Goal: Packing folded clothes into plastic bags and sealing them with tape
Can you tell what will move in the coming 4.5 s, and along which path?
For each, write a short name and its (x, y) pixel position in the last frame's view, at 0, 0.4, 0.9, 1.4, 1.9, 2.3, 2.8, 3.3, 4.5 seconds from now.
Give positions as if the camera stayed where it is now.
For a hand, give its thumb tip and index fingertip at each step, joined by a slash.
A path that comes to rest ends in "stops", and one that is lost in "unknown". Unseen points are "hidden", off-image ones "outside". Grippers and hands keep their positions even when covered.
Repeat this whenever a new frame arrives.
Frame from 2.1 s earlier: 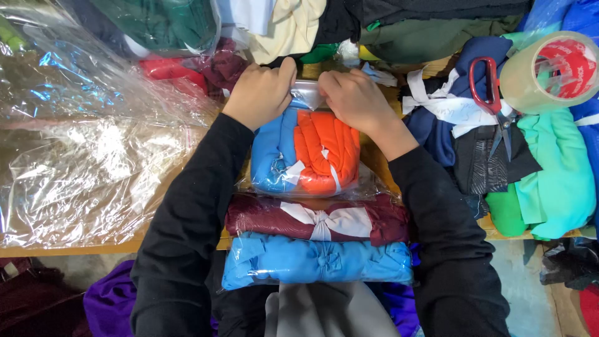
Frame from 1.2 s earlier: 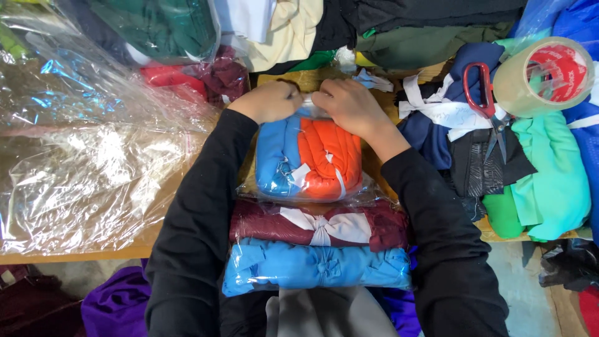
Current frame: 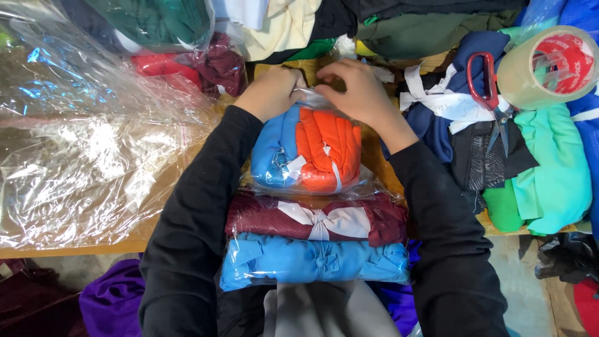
left hand: (304, 96)/(300, 89) (304, 97)/(297, 94) (302, 99)/(299, 94) (309, 99)/(299, 98) (299, 95)/(301, 99) (301, 95)/(303, 98) (300, 101)/(301, 103) (303, 99)/(299, 101) (303, 98)/(299, 99)
right hand: (316, 88)/(318, 77) (320, 79)/(321, 82) (318, 81)/(317, 86) (311, 92)/(311, 89) (318, 79)/(316, 84) (322, 81)/(318, 87) (334, 67)/(341, 70) (364, 57)/(366, 61) (347, 67)/(346, 76)

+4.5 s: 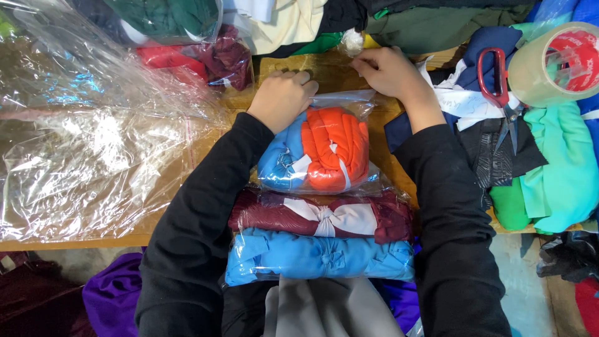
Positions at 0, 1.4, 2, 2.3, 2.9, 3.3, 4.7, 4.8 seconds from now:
right hand: (355, 62)/(353, 71) (524, 97)/(533, 93) (516, 98)/(533, 88) (516, 100)/(533, 87) (522, 123)/(520, 120) (516, 100)/(507, 89) (511, 114)/(522, 108) (501, 111)/(518, 109)

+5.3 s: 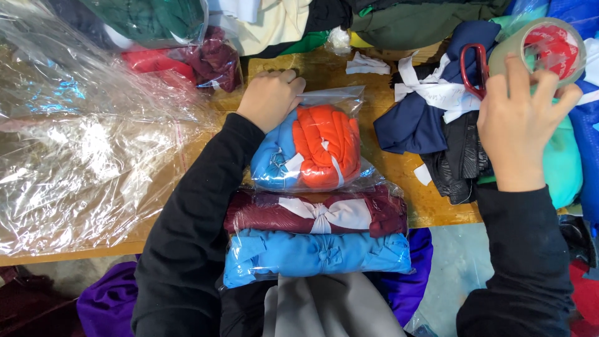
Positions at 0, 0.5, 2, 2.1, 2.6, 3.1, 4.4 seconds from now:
left hand: (301, 98)/(295, 89) (302, 98)/(296, 89) (302, 86)/(288, 92) (296, 87)/(286, 96) (298, 97)/(283, 103) (304, 103)/(289, 106) (304, 105)/(306, 93)
right hand: (505, 85)/(501, 93) (533, 104)/(535, 89) (321, 98)/(323, 95) (320, 98)/(322, 96) (316, 103)/(318, 97) (315, 93)/(318, 98) (301, 133)/(326, 118)

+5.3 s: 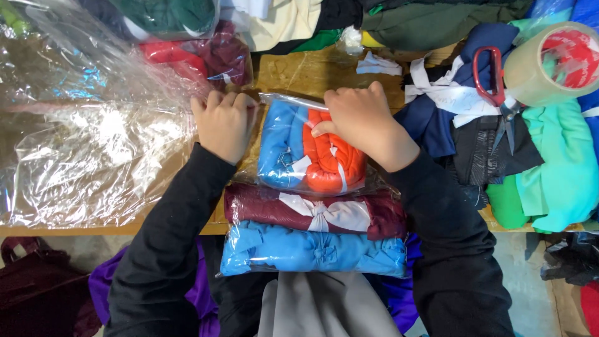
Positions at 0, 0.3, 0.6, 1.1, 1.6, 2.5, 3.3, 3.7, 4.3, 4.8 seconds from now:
left hand: (249, 105)/(246, 108) (268, 118)/(263, 118) (270, 118)/(269, 118) (246, 119)/(258, 124) (317, 119)/(316, 108) (314, 115)/(310, 103) stops
right hand: (316, 131)/(335, 109) (316, 130)/(337, 110) (316, 131)/(337, 110) (317, 131)/(332, 109) (323, 122)/(331, 110) (386, 117)/(382, 115) (376, 143)/(366, 140) (545, 114)/(559, 95) (537, 98)/(520, 105) (530, 94)/(524, 104)

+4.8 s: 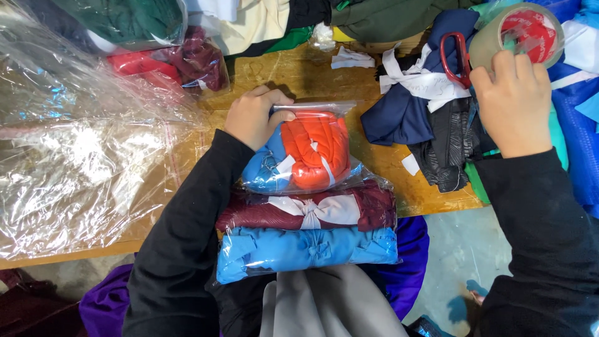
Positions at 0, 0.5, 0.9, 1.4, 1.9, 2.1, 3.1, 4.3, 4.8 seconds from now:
clear bag of blue and orange clothes: (299, 149) (298, 149) (297, 149) (296, 151) (296, 150) (296, 150) (293, 151) (289, 73) (291, 68)
small piece of clear tape: hidden hidden (411, 101) (292, 98) (292, 107) (293, 109) hidden hidden hidden
left hand: (293, 113)/(291, 103) (293, 113)/(290, 104) (294, 113)/(288, 105) (294, 116)/(288, 104) (291, 117)/(284, 89) (294, 116)/(294, 100) (288, 110)/(283, 98) (261, 76)/(236, 37) (259, 76)/(229, 33)
right hand: (492, 74)/(488, 85) (498, 94)/(493, 92) (418, 103)/(422, 97) (297, 96)/(313, 85) (299, 104)/(309, 103) (300, 102)/(307, 104) (318, 121)/(289, 120) (334, 84)/(350, 63) (327, 104)/(343, 88)

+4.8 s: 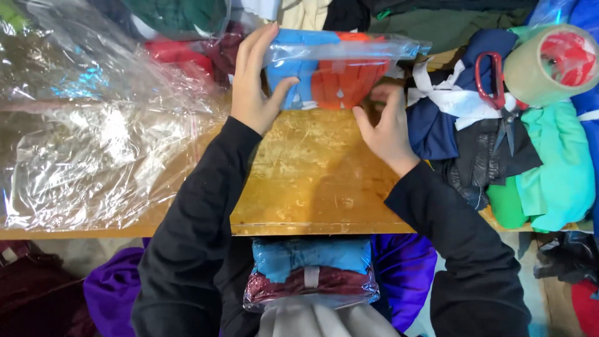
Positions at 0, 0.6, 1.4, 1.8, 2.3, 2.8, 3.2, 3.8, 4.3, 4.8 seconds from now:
left hand: (297, 73)/(275, 28) (299, 77)/(271, 29) (293, 80)/(265, 72) (292, 80)/(264, 68) (292, 78)/(264, 64) (292, 82)/(264, 64) (293, 82)/(265, 64) (299, 93)/(267, 61) (302, 96)/(263, 59) (302, 97)/(262, 59)
right hand: (357, 108)/(375, 94) (349, 102)/(371, 78) (377, 76)/(450, 36) (400, 64)/(410, 42) (403, 58)/(401, 48) (412, 57)/(405, 52) (405, 66)/(400, 58) (389, 84)/(394, 62) (393, 88)/(395, 66) (394, 84)/(395, 67)

